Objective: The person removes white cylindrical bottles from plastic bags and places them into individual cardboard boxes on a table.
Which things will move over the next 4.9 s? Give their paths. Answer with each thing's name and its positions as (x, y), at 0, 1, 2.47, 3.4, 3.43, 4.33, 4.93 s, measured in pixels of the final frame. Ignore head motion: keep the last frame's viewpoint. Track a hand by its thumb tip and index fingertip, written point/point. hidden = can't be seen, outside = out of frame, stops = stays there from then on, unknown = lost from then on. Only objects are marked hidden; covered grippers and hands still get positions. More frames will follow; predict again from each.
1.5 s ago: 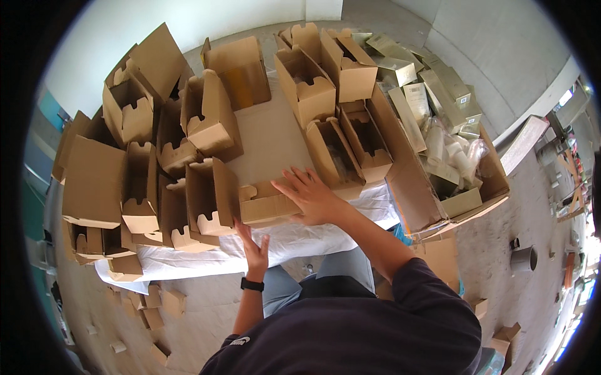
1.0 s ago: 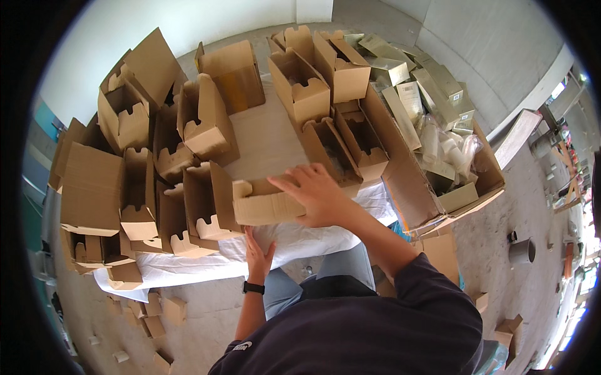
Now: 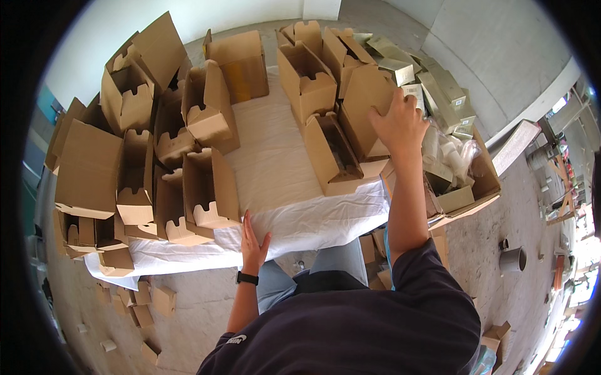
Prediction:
brown cardboard box: (210, 187) (210, 187) (264, 199) (260, 195) (261, 196) (265, 186) (265, 185)
right hand: (374, 111)/(397, 92) (234, 222)/(220, 201) (290, 186)/(297, 187) (288, 199)/(289, 177) (286, 201)/(288, 178) (288, 197)/(282, 182) (289, 202)/(279, 183)

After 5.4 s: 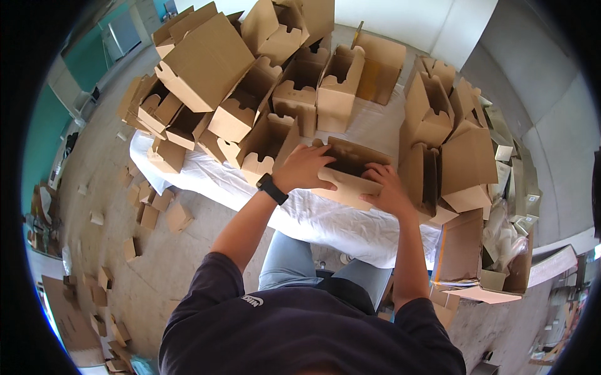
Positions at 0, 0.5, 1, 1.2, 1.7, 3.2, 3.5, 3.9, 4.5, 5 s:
white bottle in clear plastic bag: hidden hidden hidden hidden hidden hidden (495, 219) (494, 216) (496, 221) (511, 220)
left hand: (332, 187)/(332, 158) (330, 166)/(329, 154) (329, 182)/(327, 153) (329, 184)/(327, 151) (332, 178)/(333, 145) (323, 198)/(324, 149) stops
right hand: (363, 197)/(366, 178) (386, 193)/(397, 188) (379, 199)/(392, 192) (378, 197)/(391, 190) (360, 194)/(364, 176) (492, 234)/(497, 225) (501, 229)/(507, 226) (484, 221)/(498, 217) (487, 223)/(499, 224) (523, 230)/(514, 223)

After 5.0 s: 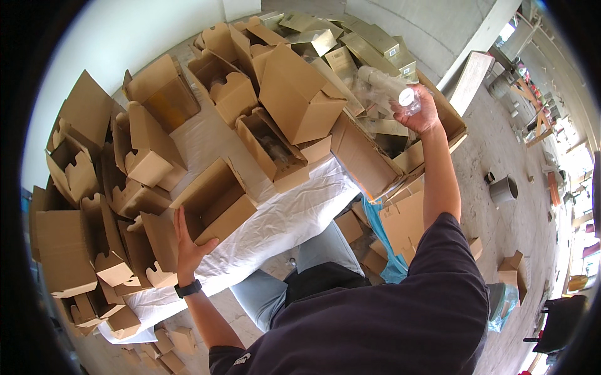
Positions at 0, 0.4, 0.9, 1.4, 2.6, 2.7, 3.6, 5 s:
white bottle in clear plastic bag: (389, 88) (401, 73) (425, 88) (199, 187) (197, 222) (198, 223) (160, 228) (160, 228)
right hand: (410, 86)/(394, 87) (409, 90)/(393, 76) (415, 88)/(415, 75) (234, 195)/(226, 162) (239, 205)/(230, 204) (239, 205)/(232, 203) (209, 216)/(198, 212) (244, 186)/(228, 158)

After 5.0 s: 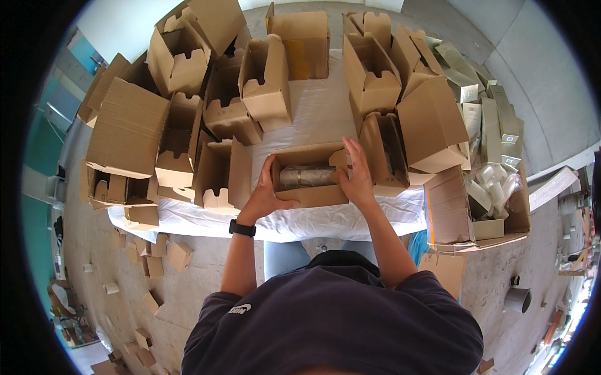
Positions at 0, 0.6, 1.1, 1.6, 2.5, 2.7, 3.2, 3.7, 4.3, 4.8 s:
left hand: (297, 204)/(272, 154) (297, 205)/(275, 153) (294, 203)/(257, 160) (279, 201)/(263, 169) (284, 194)/(276, 177) (286, 192)/(277, 176) (282, 183)/(260, 170) (277, 181)/(264, 171) (275, 191)/(271, 179) (277, 191)/(273, 181)
right hand: (342, 170)/(345, 140) (352, 178)/(345, 161) (357, 188)/(345, 163) (354, 187)/(345, 163) (341, 179)/(348, 160) (340, 178)/(350, 161) (336, 175)/(349, 154) (310, 195)/(297, 170) (321, 185)/(295, 164) (320, 191)/(302, 153)

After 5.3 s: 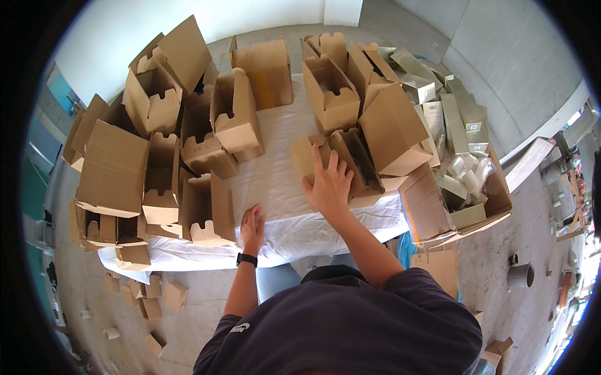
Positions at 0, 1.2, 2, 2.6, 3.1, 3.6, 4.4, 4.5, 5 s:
brown cardboard box: (236, 114) (236, 114) (236, 114) (251, 123) (264, 214) (269, 222) (268, 228) (271, 228) (272, 221)
left hand: (262, 217)/(259, 207) (265, 218)/(259, 207) (267, 220)/(260, 207) (262, 216)/(256, 203) (245, 243)/(232, 227) (264, 254)/(233, 233) (252, 239)/(252, 223) (250, 238)/(250, 218) (251, 242)/(246, 204)
right hand: (308, 182)/(318, 147) (325, 116)/(333, 101) (258, 121)/(267, 97) (281, 123)/(285, 114) (298, 197)/(292, 190) (293, 200)/(285, 189) (292, 238)/(292, 230) (292, 241)/(294, 232) (336, 218)/(333, 213)

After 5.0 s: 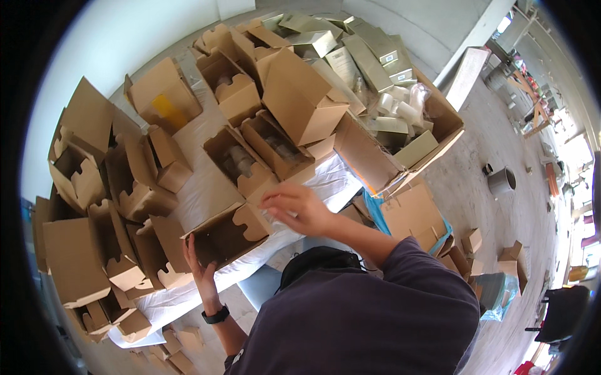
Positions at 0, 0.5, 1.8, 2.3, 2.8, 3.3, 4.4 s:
short white cylindrical bottle: hidden hidden hidden (279, 169) (213, 229) (220, 239) (220, 222)
short white cylindrical bottle: hidden hidden hidden (294, 193) (232, 235) (214, 249) (223, 254)
left hand: (214, 266)/(192, 234) (212, 265)/(191, 235) (216, 264)/(196, 235) (217, 261)/(194, 234) (218, 258)/(192, 232) (218, 257)/(191, 231) (218, 245)/(187, 232)
right hand: (270, 212)/(265, 208) (395, 106)/(406, 99) (385, 109)/(391, 98) (296, 156)/(267, 155) (218, 230)/(212, 216) (226, 245)/(218, 232) (216, 229)/(210, 213)

